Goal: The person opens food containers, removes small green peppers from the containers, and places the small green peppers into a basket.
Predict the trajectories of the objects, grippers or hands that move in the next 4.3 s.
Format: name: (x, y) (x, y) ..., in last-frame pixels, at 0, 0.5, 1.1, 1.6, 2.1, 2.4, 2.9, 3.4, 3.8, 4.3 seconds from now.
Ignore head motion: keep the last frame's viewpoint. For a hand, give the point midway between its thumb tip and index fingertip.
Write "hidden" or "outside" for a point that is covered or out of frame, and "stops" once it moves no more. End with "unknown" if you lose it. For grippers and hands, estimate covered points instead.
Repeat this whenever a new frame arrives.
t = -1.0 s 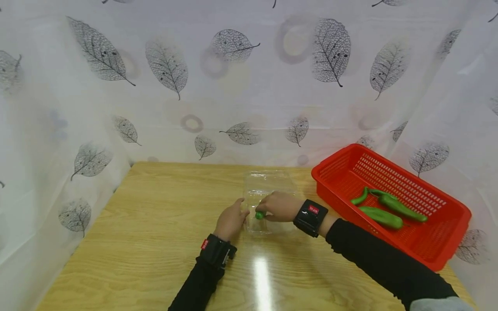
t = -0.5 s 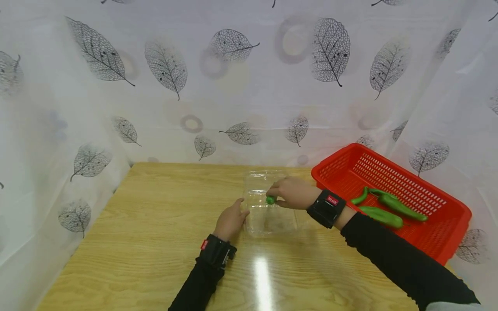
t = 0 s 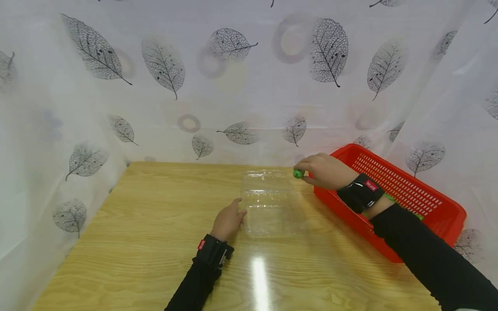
small green pepper: (299, 174) (336, 161) (350, 167) (346, 176) (345, 183) (346, 187) stops
right hand: (298, 176) (335, 164) (351, 173) (347, 181) (348, 189) (347, 195) (348, 196) (346, 194) (345, 191) unknown

